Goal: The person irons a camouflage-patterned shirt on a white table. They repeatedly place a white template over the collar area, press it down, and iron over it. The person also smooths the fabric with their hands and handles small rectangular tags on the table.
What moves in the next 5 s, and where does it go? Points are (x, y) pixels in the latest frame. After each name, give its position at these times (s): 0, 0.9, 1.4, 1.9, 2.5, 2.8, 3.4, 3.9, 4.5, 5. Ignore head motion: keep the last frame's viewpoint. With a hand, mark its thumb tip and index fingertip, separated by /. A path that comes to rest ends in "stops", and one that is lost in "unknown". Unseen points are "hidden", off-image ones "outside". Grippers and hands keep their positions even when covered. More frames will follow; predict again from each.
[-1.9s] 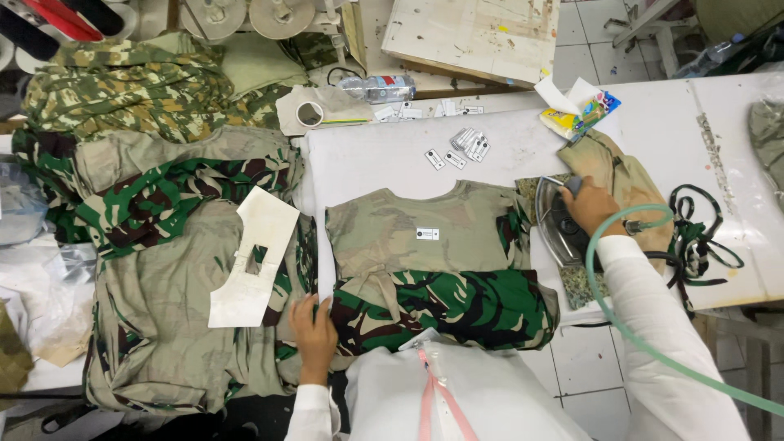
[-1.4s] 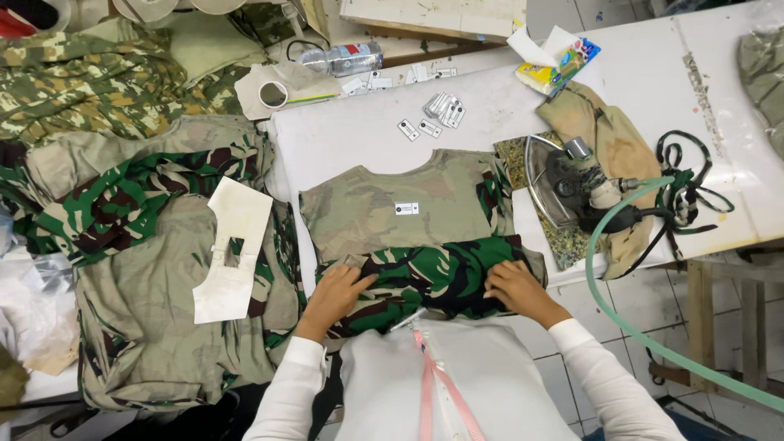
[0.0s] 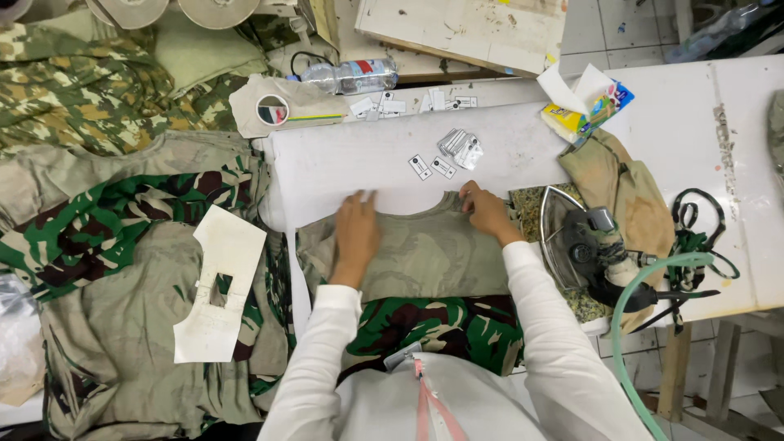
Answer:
white collar template: (219, 288) (219, 288) (219, 288) (221, 282) (402, 250) (403, 258) stops
left hand: (374, 224)/(373, 193) (398, 258)/(402, 231) (230, 282)/(191, 284) (200, 336)/(164, 368) (329, 237)/(320, 224) (351, 244)/(341, 243) (388, 275)/(372, 237) (381, 269)/(370, 230) stops
right hand: (474, 216)/(461, 198) (441, 245)/(440, 219) (455, 222)/(456, 204) (462, 212)/(465, 207) (462, 239)/(470, 218) (486, 232)/(507, 202) (446, 251)/(451, 225) (447, 243)/(452, 223) stops

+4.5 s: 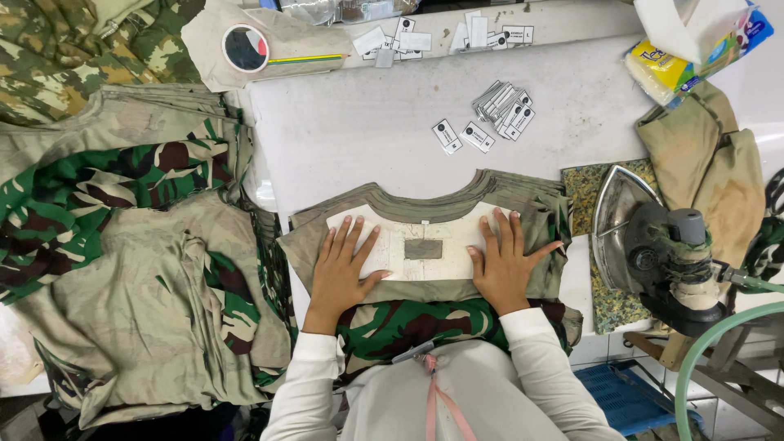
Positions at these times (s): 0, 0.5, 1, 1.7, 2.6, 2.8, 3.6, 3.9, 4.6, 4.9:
small white label tag: (447, 136) (447, 136) (447, 136) (447, 136) (447, 136) (447, 136) (447, 136) (447, 136) (447, 136) (429, 144)
left hand: (392, 274)/(380, 229) (393, 276)/(381, 231) (402, 273)/(384, 229) (398, 272)/(393, 228) (400, 276)/(395, 232) (400, 277)/(395, 232) (398, 277)/(402, 234) (397, 281)/(400, 240) stops
right hand: (471, 245)/(482, 219) (473, 244)/(483, 220) (475, 245)/(483, 219) (472, 243)/(482, 217) (474, 246)/(483, 221) (477, 246)/(482, 222) (478, 253)/(486, 227) (475, 254)/(485, 229) (443, 146)/(454, 143) (437, 142)/(435, 139)

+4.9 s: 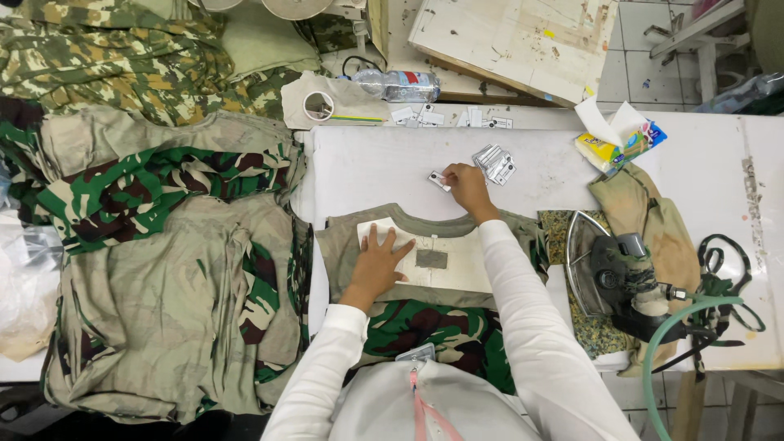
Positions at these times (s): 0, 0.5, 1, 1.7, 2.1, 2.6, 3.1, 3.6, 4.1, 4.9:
steam iron with green hose: (610, 271) (610, 271) (610, 271) (610, 271) (610, 271) (610, 271) (610, 271) (480, 260) (463, 259) (497, 261)
left hand: (405, 278)/(412, 244) (406, 278)/(413, 243) (406, 277)/(411, 243) (408, 279)/(422, 246) (406, 280)/(420, 259) (407, 280)/(420, 260) (405, 279)/(421, 255) (405, 279)/(419, 258) (407, 280)/(419, 259) (373, 263)/(337, 240)
right hand: (444, 181)/(444, 178) (439, 182)/(446, 174) (436, 189)/(435, 179) (436, 259)/(440, 249) (438, 261)/(447, 246) (437, 261)/(447, 246) (621, 269)/(648, 267) (491, 275)/(496, 243) (456, 257)/(465, 235) (495, 249)/(511, 237)

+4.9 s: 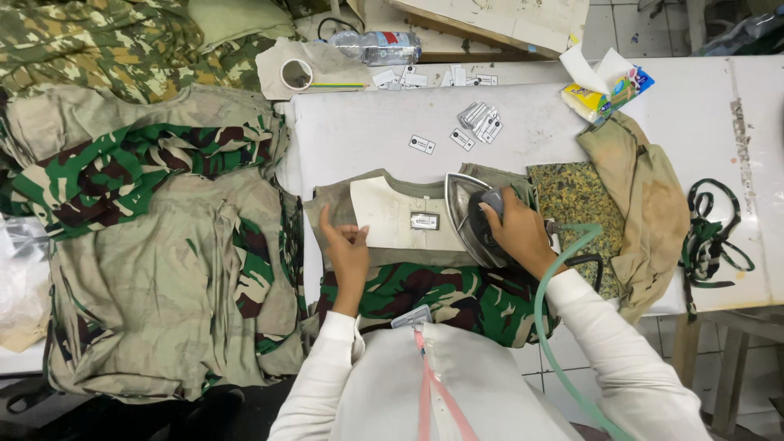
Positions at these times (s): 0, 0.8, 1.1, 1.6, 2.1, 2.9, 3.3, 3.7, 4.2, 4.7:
steam iron with green hose: (488, 219) (446, 234) (504, 235) (504, 234) (502, 236) (441, 231) (608, 229) (613, 234) stops
white collar template: (419, 220) (261, 236) stops
khaki shirt with camouflage sleeves: hidden hidden hidden hidden hidden hidden hidden hidden (470, 334) (485, 325)
left hand: (363, 229)/(324, 208) (345, 215)/(351, 203) (409, 227)/(399, 202) (413, 230)/(396, 204) (412, 229)/(393, 205) (376, 222)/(374, 201) (376, 342)/(379, 320) (382, 365)/(409, 340) (432, 348)/(424, 319) (463, 331)/(455, 327)
right hand: (484, 206)/(500, 193) (457, 242)/(444, 216) (515, 239)/(521, 213) (520, 238)/(527, 216) (515, 240)/(525, 217) (451, 240)/(434, 215) (616, 218)/(634, 200) (515, 317)/(521, 300) (524, 324)/(516, 326) (519, 330)/(522, 327)

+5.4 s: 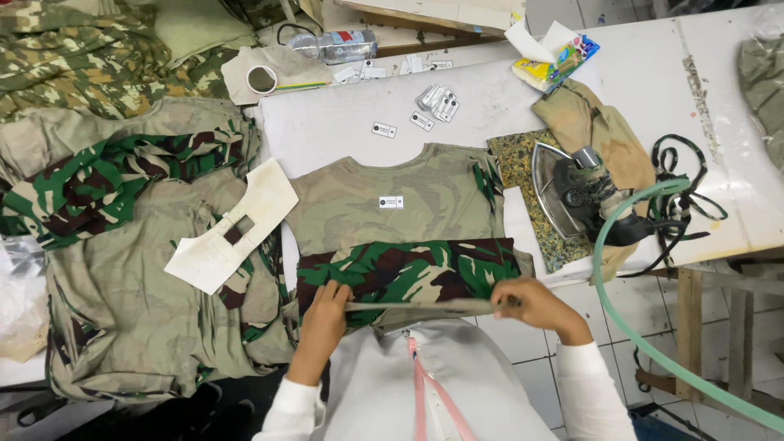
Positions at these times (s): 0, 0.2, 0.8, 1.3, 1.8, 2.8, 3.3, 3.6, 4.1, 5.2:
khaki shirt with camouflage sleeves: (416, 307) (415, 281) (398, 205) stops
left hand: (336, 309)/(346, 302) (336, 302)/(331, 292) (359, 173)/(364, 163) (421, 239)/(428, 242) (378, 190)/(364, 166) (441, 232)/(441, 226) (394, 203)/(400, 181) (355, 182)/(351, 159) (396, 209)/(410, 196) (215, 242)/(166, 248)
right hand: (494, 317)/(491, 310) (498, 272)/(497, 267) (461, 164)/(439, 154) (461, 160)/(457, 153) (418, 197)/(412, 174) (477, 158)/(476, 154) (426, 190)/(420, 170) (439, 165)/(440, 151) (418, 185)/(415, 175) (410, 205)/(395, 192)

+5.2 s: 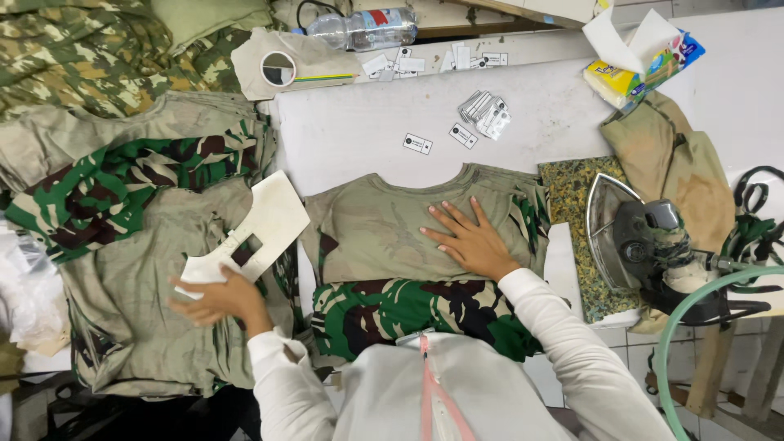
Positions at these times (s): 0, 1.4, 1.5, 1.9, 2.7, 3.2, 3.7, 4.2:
left hand: (223, 267)/(171, 280) (348, 186)/(331, 181) (347, 183)/(337, 179) (399, 225)/(390, 193) (392, 271)/(409, 252) (433, 282)/(449, 263) (479, 296)/(482, 281) (461, 273)/(462, 271)
right hand: (437, 248)/(421, 229) (436, 249)/(419, 232) (437, 247)/(419, 232) (437, 248)/(420, 231) (435, 268)/(438, 266) (518, 222)/(529, 223) (535, 220)/(537, 220) (448, 232)/(449, 202)

